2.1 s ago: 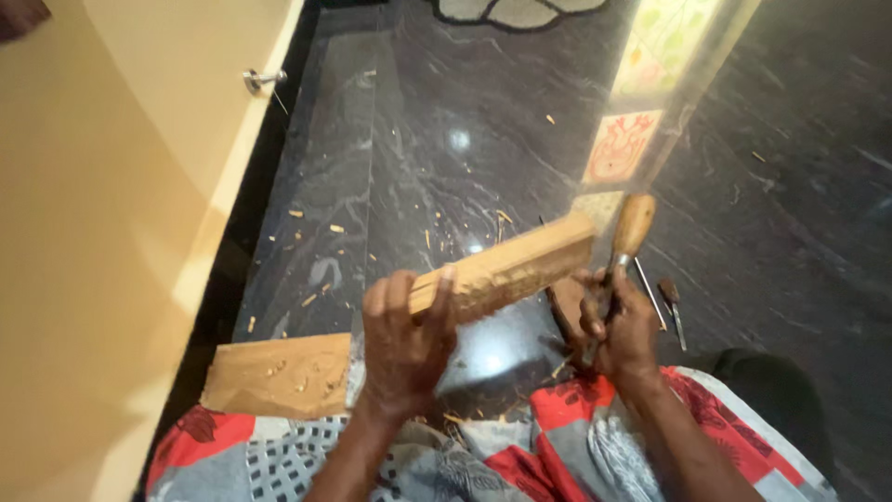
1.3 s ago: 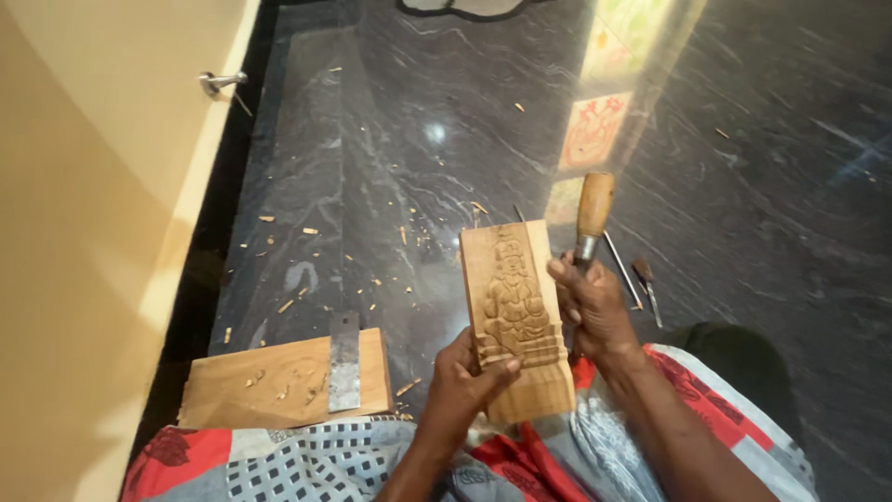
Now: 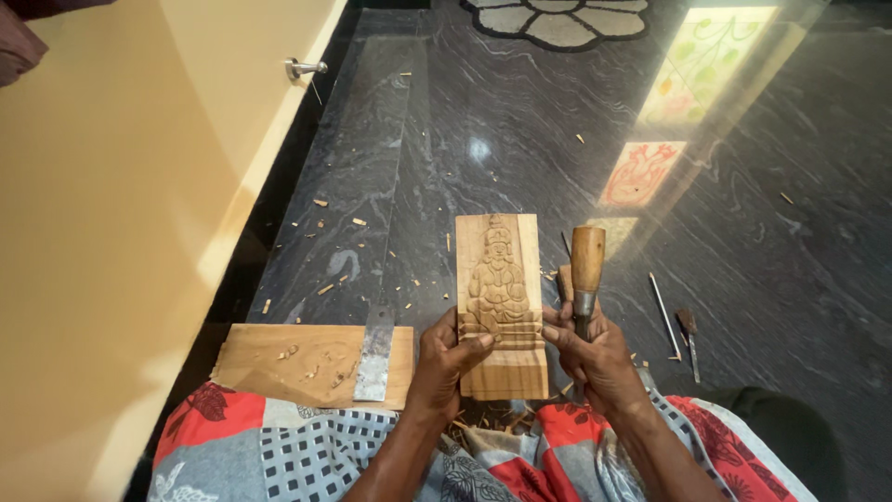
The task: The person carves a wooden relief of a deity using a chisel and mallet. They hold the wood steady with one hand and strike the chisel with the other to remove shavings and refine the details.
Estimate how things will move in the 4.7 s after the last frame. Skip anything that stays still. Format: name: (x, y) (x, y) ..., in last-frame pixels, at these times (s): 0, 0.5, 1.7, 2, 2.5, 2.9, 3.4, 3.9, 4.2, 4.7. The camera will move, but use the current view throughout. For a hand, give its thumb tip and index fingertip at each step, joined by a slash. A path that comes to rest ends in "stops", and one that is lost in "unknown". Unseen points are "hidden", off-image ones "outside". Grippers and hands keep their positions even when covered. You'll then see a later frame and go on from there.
left hand: (490, 337)/(490, 312) (491, 337)/(489, 312) (489, 338)/(490, 316) (485, 344)/(490, 316) (476, 347)/(491, 313) stops

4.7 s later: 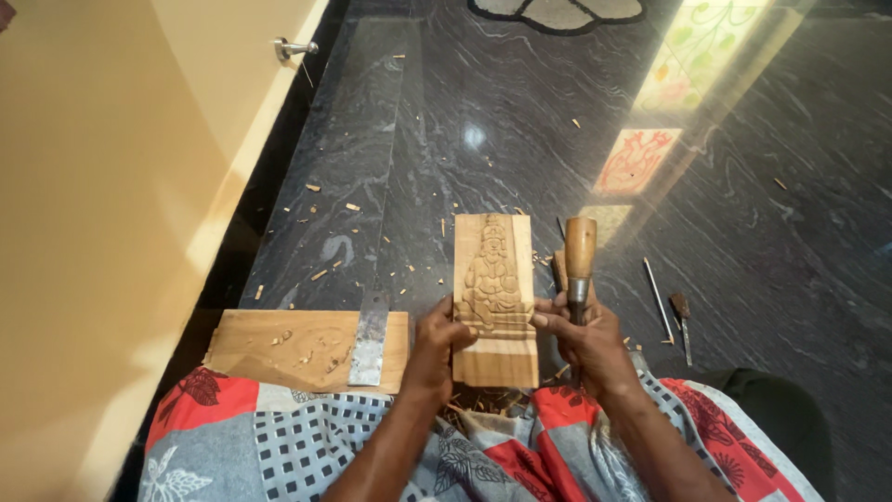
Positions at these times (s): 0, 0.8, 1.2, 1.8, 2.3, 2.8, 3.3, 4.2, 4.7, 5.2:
carved wooden deity relief block: (495, 300) (489, 332) (495, 294) (468, 352) (478, 348) (475, 344) (475, 346) (475, 346) (459, 349) (446, 357)
large wooden-handled chisel: (577, 294) (595, 298) (615, 293) (600, 296) (556, 310) (542, 302) stops
left hand: (470, 338)/(481, 301) (489, 345)/(456, 283) (489, 307)/(493, 252) (455, 370)/(465, 318) (446, 350)/(459, 309) (444, 338)/(457, 303) (433, 344)/(451, 298) (431, 365)/(432, 293) (445, 367)/(435, 326) (420, 367)/(414, 333)
right hand: (542, 317)/(558, 306) (564, 299)/(570, 307) (582, 297)/(576, 307) (574, 299)/(565, 314) (564, 329)/(563, 321) (557, 322)/(556, 303) (558, 324)/(551, 309) (558, 327)/(558, 320) (608, 367)/(611, 353) (616, 402)/(620, 380)

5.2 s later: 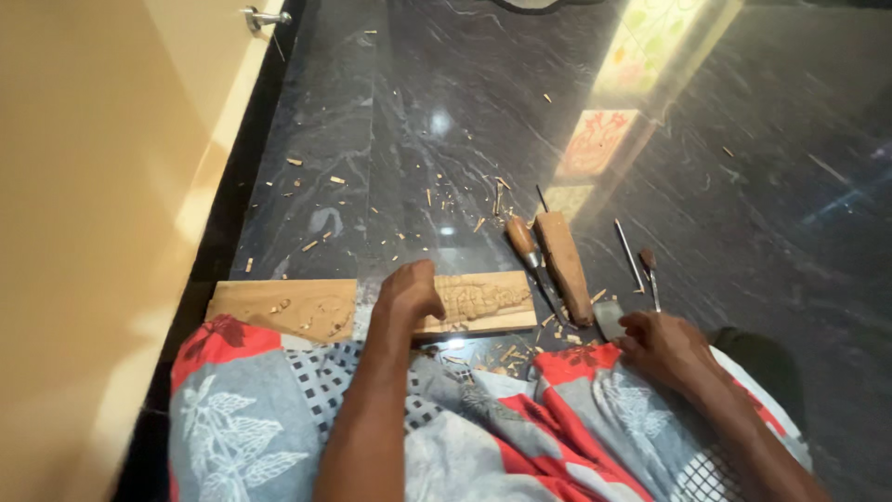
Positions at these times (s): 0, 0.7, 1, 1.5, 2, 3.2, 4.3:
carved wooden deity relief block: (463, 304) (483, 293) stops
wooden block mallet: (563, 266) (563, 266) (563, 266) (563, 266) (563, 266) (563, 266) (585, 247)
left hand: (436, 315)/(429, 284) (441, 316)/(431, 279) (443, 316)/(431, 266) (448, 321)/(438, 258) (446, 311)/(449, 251) (450, 285)/(449, 257) (469, 316)/(459, 257)
right hand: (623, 341)/(625, 322) (627, 272)/(633, 268) (622, 270)/(628, 266) (608, 276)/(610, 263) (531, 324)/(530, 310) (501, 340)/(489, 307) (557, 260)/(565, 255)

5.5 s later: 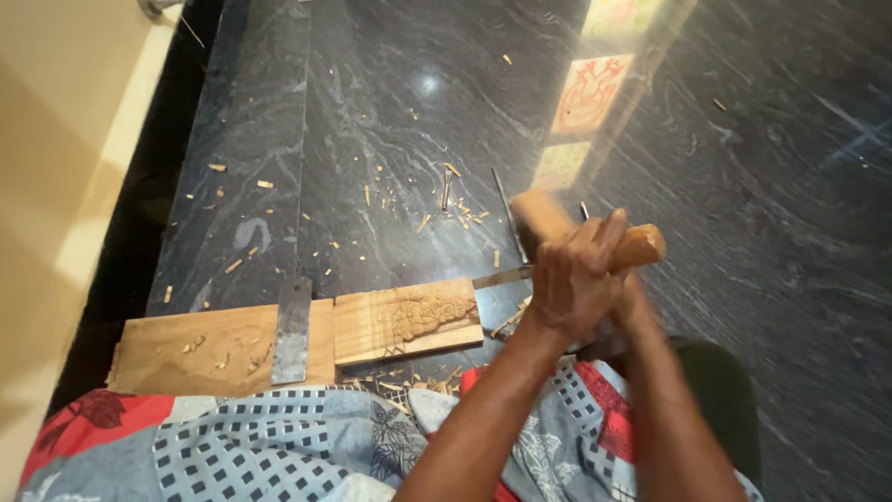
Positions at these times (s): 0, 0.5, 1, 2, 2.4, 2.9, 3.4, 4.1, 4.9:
large wooden-handled chisel: (569, 261) (580, 278) (571, 279) (565, 271) (556, 278) (567, 267) (561, 270) stops
wooden block mallet: (555, 237) (742, 230) (745, 224) (759, 219) (692, 246) (707, 234) (704, 232) (705, 232) (714, 227)
left hand: (624, 262)/(624, 210) (649, 268)/(632, 263) (627, 277)/(624, 236) (616, 256)/(616, 234) (602, 259)/(601, 259) (627, 245)/(613, 251) (617, 248)/(607, 249) (611, 252)/(609, 243) (603, 249)/(600, 241)
right hand: (594, 254)/(592, 244) (714, 252)/(712, 259) (716, 248)/(718, 254) (715, 251)/(724, 259) (656, 294)/(708, 230) (665, 284)/(716, 232) (664, 285)/(715, 230) (666, 285)/(716, 230) (680, 294)/(725, 245)

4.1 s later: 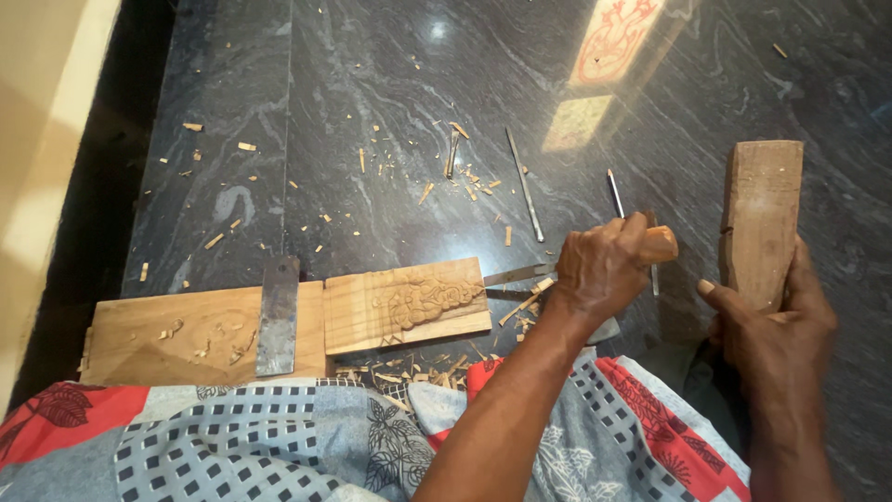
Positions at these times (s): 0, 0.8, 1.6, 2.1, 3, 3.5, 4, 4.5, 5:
large wooden-handled chisel: (581, 262) (575, 256) (586, 255) (580, 259) (578, 255) (574, 257) (577, 284) (574, 276) (570, 271)
wooden block mallet: (762, 231) (770, 223) (774, 222) (764, 224) (816, 209) (760, 217) (797, 292) (766, 287) (715, 269)
left hand: (639, 245)/(639, 235) (630, 239)/(627, 230) (646, 243)/(642, 234) (639, 243)/(633, 234) (629, 242)/(624, 227) (630, 250)/(628, 229) (637, 287)/(632, 274) (630, 273)/(630, 265) (628, 272)/(629, 259)
right hand: (704, 288)/(773, 226) (718, 297)/(779, 243) (716, 292)/(784, 220) (708, 289)/(777, 216) (744, 293)/(794, 254) (720, 294)/(768, 243) (714, 353)/(818, 299) (703, 343)/(759, 314) (685, 341)/(744, 277)

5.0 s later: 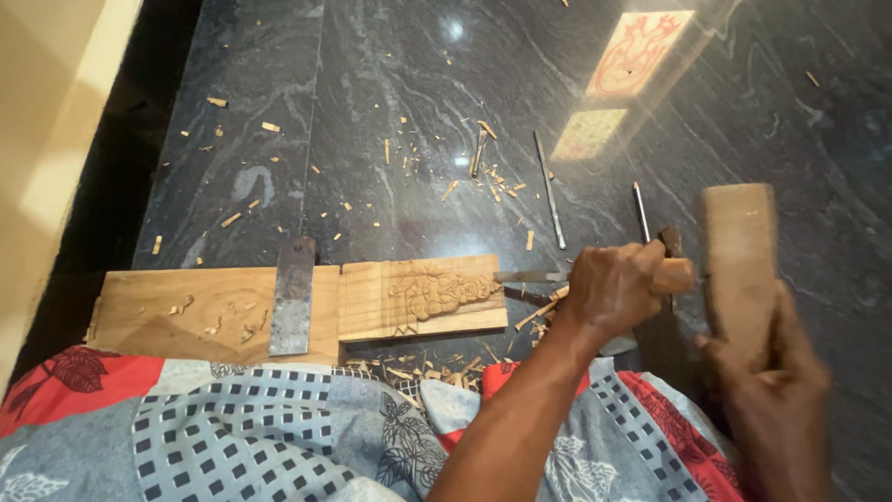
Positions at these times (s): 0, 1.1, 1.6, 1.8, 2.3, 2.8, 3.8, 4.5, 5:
large wooden-handled chisel: (594, 276) (618, 267) (597, 251) (599, 250) (595, 253) (594, 254) (581, 241) (447, 201) (401, 210)
wooden block mallet: (742, 282) (814, 253) (797, 245) (800, 242) (728, 240) (727, 243) (720, 233) (738, 242) (704, 255)
left hand: (651, 280)/(653, 268) (699, 263)/(697, 267) (663, 229)/(655, 229) (663, 235)/(654, 226) (654, 247)/(647, 230) (651, 247)/(646, 236) (635, 212)/(629, 205) (445, 174)/(418, 145) (456, 200)/(440, 184)
right hand: (708, 349)/(770, 291) (757, 297)/(803, 263) (748, 299)/(785, 269) (749, 304)/(806, 259) (703, 308)/(771, 238) (702, 307)/(760, 247) (702, 297)/(757, 237) (710, 288)/(757, 239) (690, 304)/(736, 257)

